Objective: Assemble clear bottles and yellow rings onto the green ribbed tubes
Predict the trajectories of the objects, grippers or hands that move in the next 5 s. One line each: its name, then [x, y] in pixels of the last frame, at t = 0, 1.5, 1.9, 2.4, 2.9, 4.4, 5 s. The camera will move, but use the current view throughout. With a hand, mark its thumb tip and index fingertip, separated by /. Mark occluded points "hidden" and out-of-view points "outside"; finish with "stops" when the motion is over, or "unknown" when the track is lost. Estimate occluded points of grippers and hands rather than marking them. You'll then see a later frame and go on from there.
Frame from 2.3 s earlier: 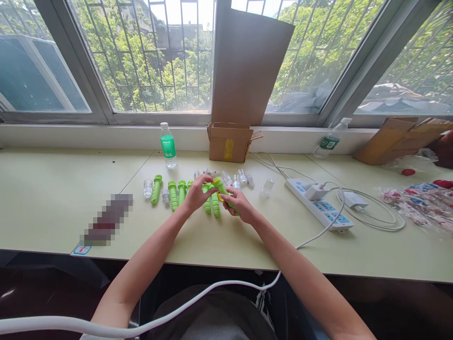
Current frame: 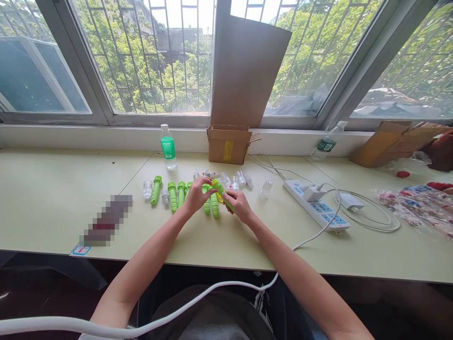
right hand: [223, 194]/[224, 202] [219, 200]/[221, 195] [219, 198]/[218, 192] [222, 196]/[218, 193] [223, 195]/[221, 196] [223, 195]/[223, 202] [223, 194]/[225, 203]

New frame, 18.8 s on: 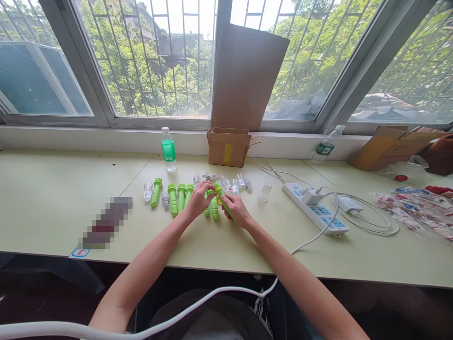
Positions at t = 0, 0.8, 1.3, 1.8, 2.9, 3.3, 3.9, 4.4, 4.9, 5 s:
green ribbed tube: [224, 200] [224, 199] [225, 200] [223, 198] [223, 198] [222, 197] [223, 199] [236, 190] [232, 192] [231, 193]
right hand: [221, 197]/[223, 205] [222, 197]/[223, 203] [221, 199]/[222, 199] [222, 196]/[224, 205] [219, 199]/[222, 198] [222, 195]/[220, 202] [217, 201]/[220, 204] [231, 192]/[235, 189] [229, 198]/[233, 195] [229, 199]/[233, 195]

